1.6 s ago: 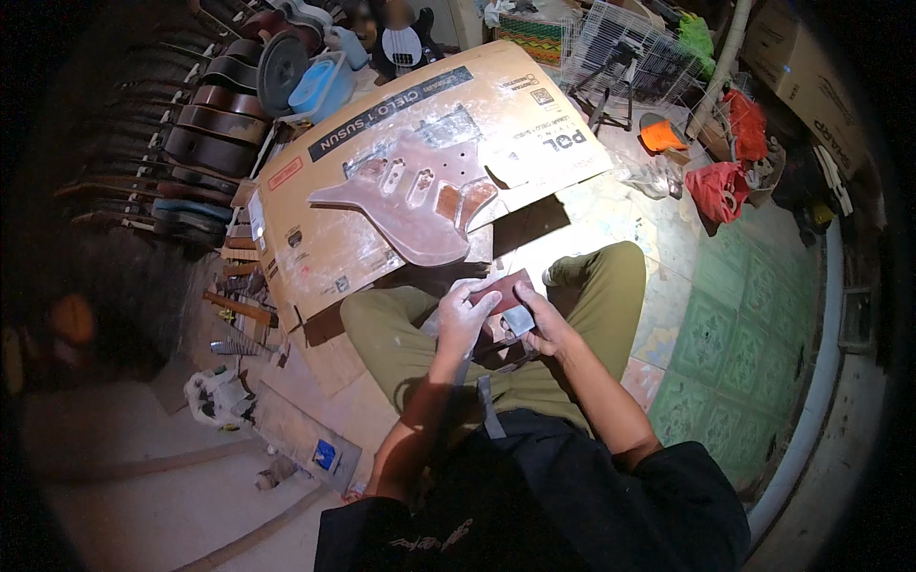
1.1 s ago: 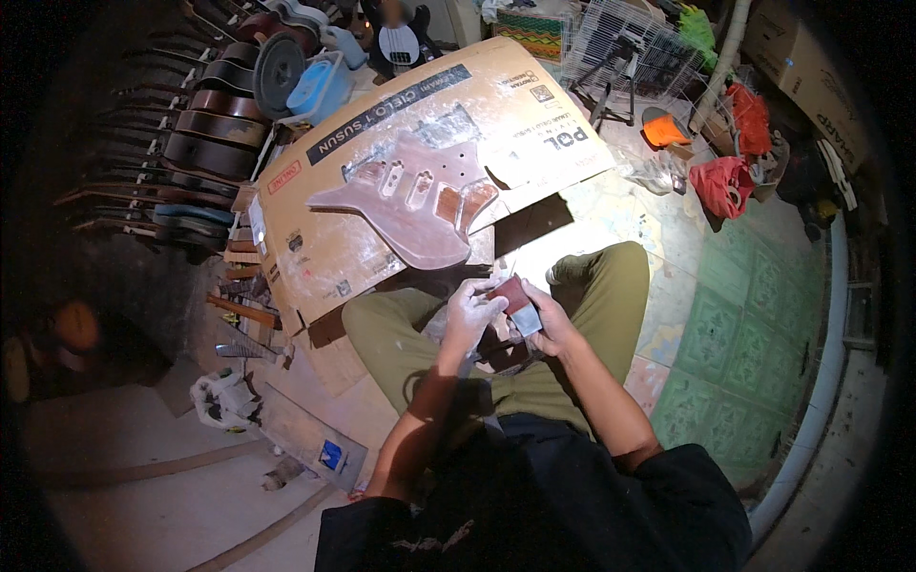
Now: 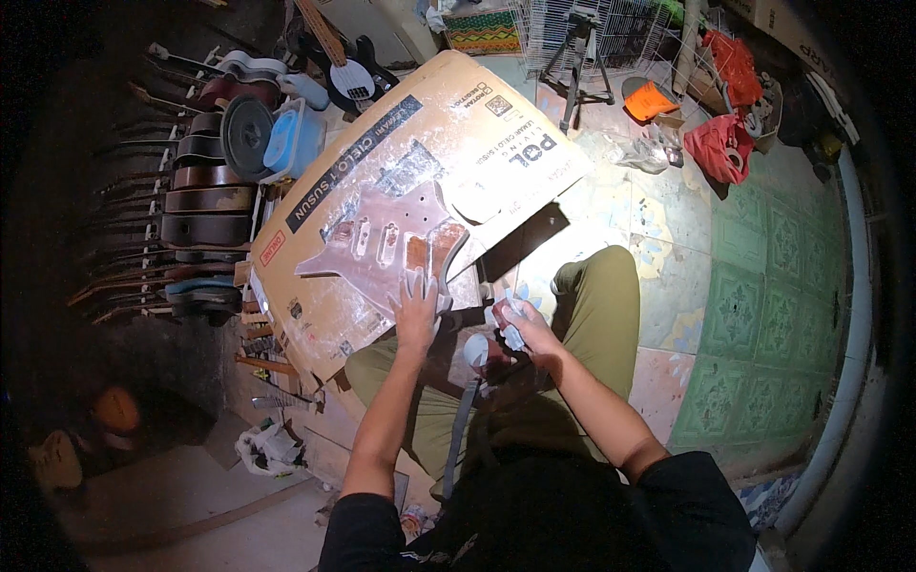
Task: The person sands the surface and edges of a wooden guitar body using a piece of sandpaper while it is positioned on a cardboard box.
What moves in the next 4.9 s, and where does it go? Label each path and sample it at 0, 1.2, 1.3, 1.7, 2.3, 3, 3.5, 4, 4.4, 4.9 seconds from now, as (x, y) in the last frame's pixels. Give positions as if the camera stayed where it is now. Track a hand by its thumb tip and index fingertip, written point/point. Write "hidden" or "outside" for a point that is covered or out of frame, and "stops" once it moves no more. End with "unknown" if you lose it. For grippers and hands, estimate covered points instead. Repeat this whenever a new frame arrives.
wooden guitar body: (389, 250) (348, 281) (345, 285) (359, 302) (366, 298) (370, 298) (362, 292) (363, 299) stops
folded piece of sandpaper: (510, 323) (492, 236) (478, 243) (443, 211) (456, 208) (449, 205) (410, 214) (412, 238) (439, 202) (428, 212)
left hand: (433, 314)/(431, 277) (346, 280)/(313, 244) (348, 282)/(313, 246) (399, 294)/(366, 255) (411, 301)/(379, 266) (397, 291)/(364, 259) (375, 283)/(342, 253) (388, 289)/(352, 260) stops
right hand: (504, 307)/(500, 306) (484, 235)/(494, 213) (473, 237)/(478, 214) (445, 233)/(445, 201) (454, 242)/(451, 215) (441, 239)/(439, 219) (418, 244)/(412, 218) (426, 250)/(421, 223) (432, 235)/(434, 212) (425, 242)/(428, 224)

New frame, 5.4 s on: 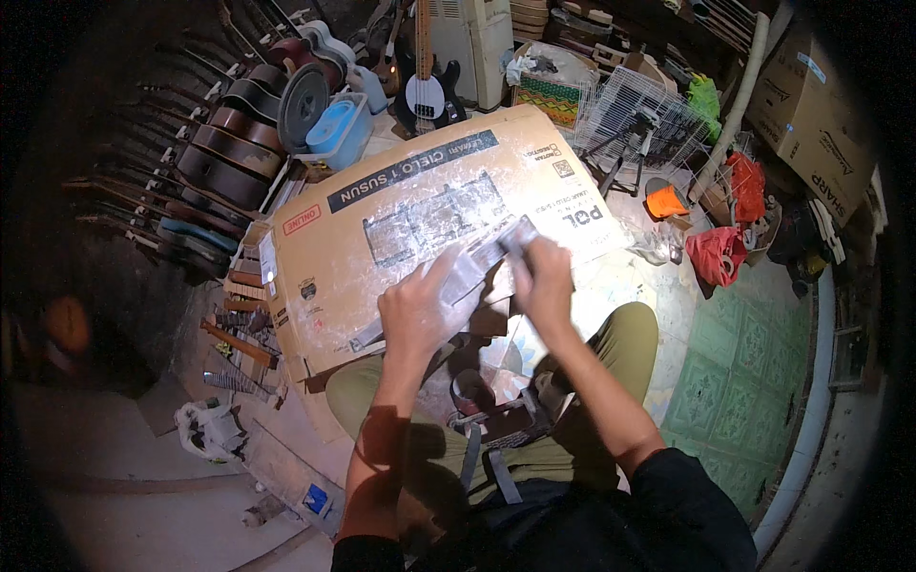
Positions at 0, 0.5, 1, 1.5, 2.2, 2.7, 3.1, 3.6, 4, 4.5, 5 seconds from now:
wooden guitar body: (458, 286) (452, 281) (446, 270) (442, 272) (453, 283) (462, 279) (452, 280) (459, 279) (456, 282) (455, 281) (465, 278)
folded piece of sandpaper: (517, 242) (501, 259) (499, 263) (495, 245) (508, 237) (525, 219) (504, 246) (516, 234) (504, 240) (511, 224) (521, 217)
left hand: (470, 290)/(450, 252) (461, 286)/(443, 247) (458, 278)/(437, 237) (462, 277)/(439, 237) (469, 288)/(447, 246) (472, 289)/(450, 247) (469, 288)/(448, 247) (469, 287)/(448, 246) (467, 290)/(446, 248) (469, 290)/(449, 248) (478, 289)/(458, 249)
right hand: (512, 259)/(518, 244) (500, 266)/(509, 253) (493, 265)/(506, 249) (508, 254)/(514, 234) (510, 252)/(520, 233) (518, 245)/(524, 228) (514, 260)/(520, 241) (516, 254)/(521, 235) (500, 263)/(506, 245) (510, 246)/(517, 221) (517, 236)/(527, 218)

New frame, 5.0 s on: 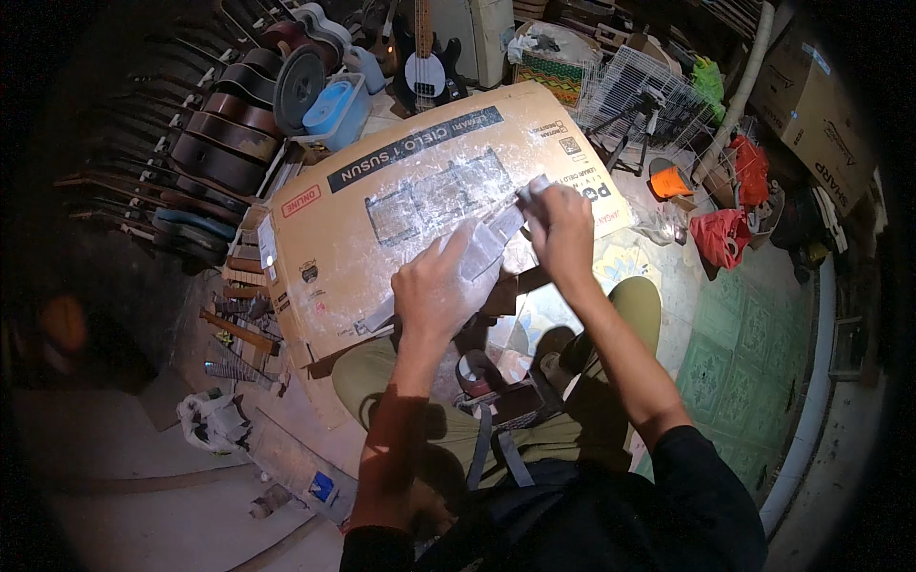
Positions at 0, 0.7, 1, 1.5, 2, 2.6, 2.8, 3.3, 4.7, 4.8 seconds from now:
wooden guitar body: (475, 256) (466, 257) (462, 260) (464, 255) (463, 249) (456, 258) (456, 258) (454, 256) (455, 245) (457, 245)
folded piece of sandpaper: (531, 193) (516, 206) (511, 221) (520, 202) (532, 191) (504, 223) (505, 224) (508, 215) (527, 205) (507, 254)
left hand: (488, 267)/(467, 226) (483, 264)/(459, 223) (479, 262)/(457, 224) (479, 263)/(454, 223) (475, 257)/(451, 220) (471, 255)/(449, 216) (473, 257)/(450, 217) (475, 255)/(446, 219) (461, 248)/(434, 213) (464, 250)/(437, 214)
right hand: (527, 212)/(537, 194) (524, 225)/(532, 203) (521, 231)/(527, 210) (520, 232)/(527, 211) (518, 228)/(524, 205) (515, 233)/(520, 212) (515, 233)/(522, 212) (511, 235)/(516, 213) (532, 213)/(532, 181) (515, 265)/(498, 216)

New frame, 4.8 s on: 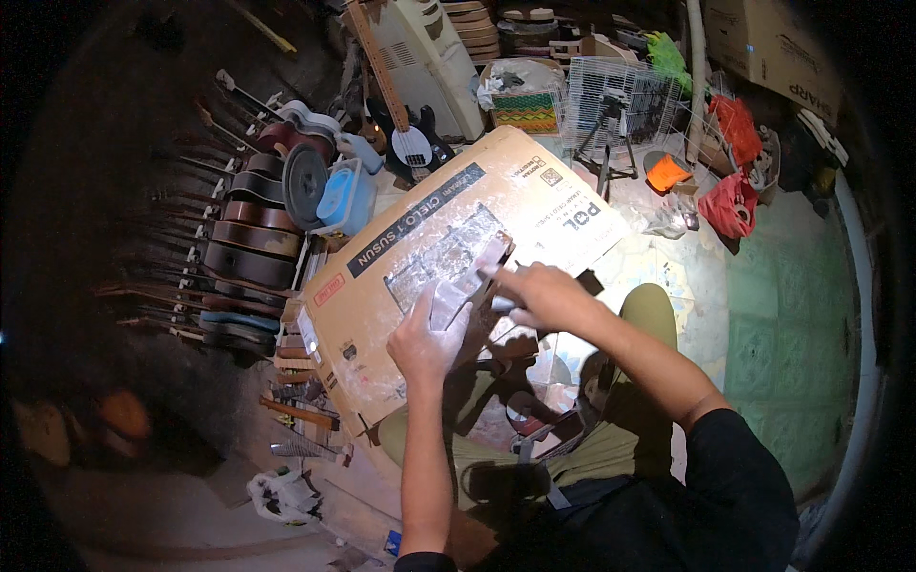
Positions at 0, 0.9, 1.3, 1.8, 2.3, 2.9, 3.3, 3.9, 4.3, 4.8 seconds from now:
wooden guitar body: (455, 305) (471, 316) (484, 330) (478, 337) (476, 346) (486, 329) (484, 320) (484, 318) (483, 318) (478, 322)
folded piece of sandpaper: (504, 300) (541, 258) (534, 308) (535, 305) (524, 329) (546, 267) (528, 296) (523, 301) (532, 272) (504, 287)
left hand: (462, 307)/(432, 282) (477, 326)/(448, 302) (520, 364)/(503, 333) (519, 370)/(511, 335) (508, 377)/(513, 345) (507, 361)/(496, 327) (493, 349)/(473, 318) (492, 346)/(473, 313) (491, 340)/(469, 309) (488, 335)/(464, 304)
right hand: (515, 308)/(487, 269) (543, 280)/(540, 242) (538, 309)/(533, 291) (539, 308)/(537, 289) (537, 325)/(531, 306) (539, 298)/(542, 273) (526, 314)/(530, 293) (529, 306)/(531, 280) (525, 302)/(527, 279) (503, 312)/(505, 284)

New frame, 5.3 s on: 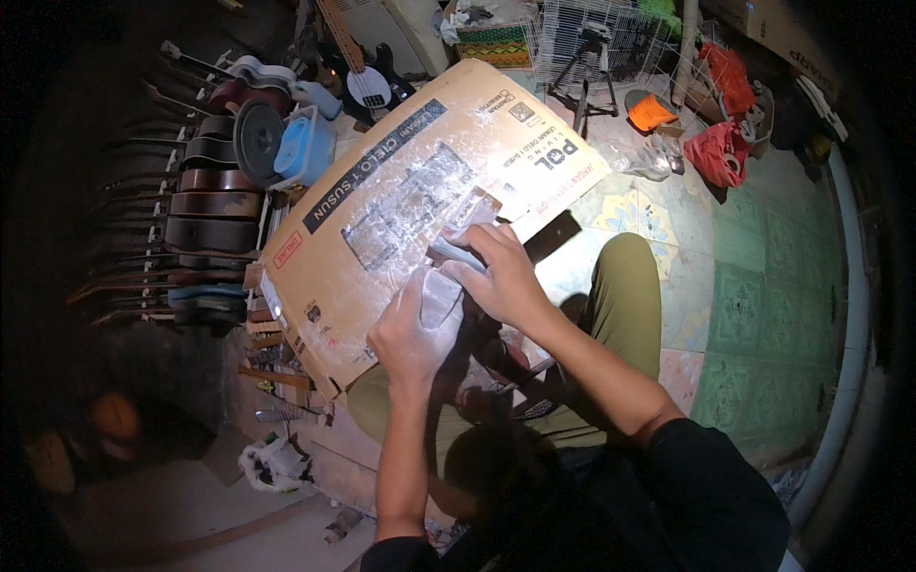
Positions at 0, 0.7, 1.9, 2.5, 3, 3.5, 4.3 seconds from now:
folded piece of sandpaper: (455, 255) (465, 272) (466, 271) (469, 246) (465, 244) (471, 239) (458, 234)
right hand: (459, 273)/(463, 244) (444, 277)/(442, 250) (462, 279)/(461, 251) (469, 275)/(469, 248) (465, 273)/(466, 248) stops

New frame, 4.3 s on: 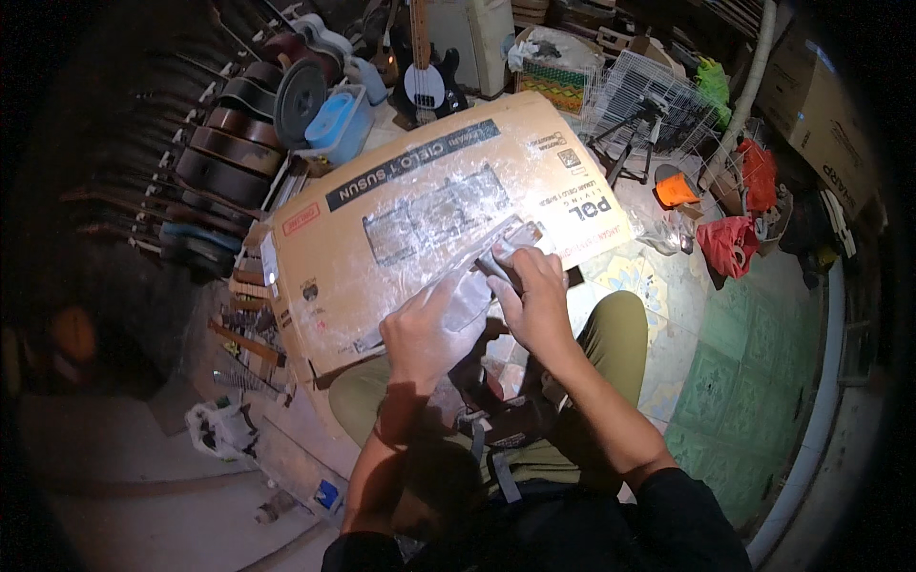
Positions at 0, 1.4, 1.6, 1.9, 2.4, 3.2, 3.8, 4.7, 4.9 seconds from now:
wooden guitar body: (461, 296) (469, 302) (464, 296) (468, 299) (467, 301) (461, 298) (456, 273) (431, 252) (430, 252)
folded piece of sandpaper: (498, 262) (507, 292) (503, 295) (507, 293) (502, 283) (479, 332) (524, 322) (516, 322) (513, 323)
left hand: (477, 317)/(459, 281) (476, 318)/(457, 282) (472, 316)/(454, 278) (472, 315)/(452, 278) (472, 314)/(454, 278) (455, 314)/(436, 274) (415, 283)/(404, 246) (390, 216)/(379, 208) (369, 209)/(371, 199)
right hand: (494, 298)/(502, 270) (501, 310)/(508, 283) (503, 312)/(512, 290) (500, 312)/(508, 289) (497, 304)/(501, 281) (487, 342)/(467, 282) (520, 331)/(526, 305) (513, 332)/(519, 308) (512, 333)/(519, 310)

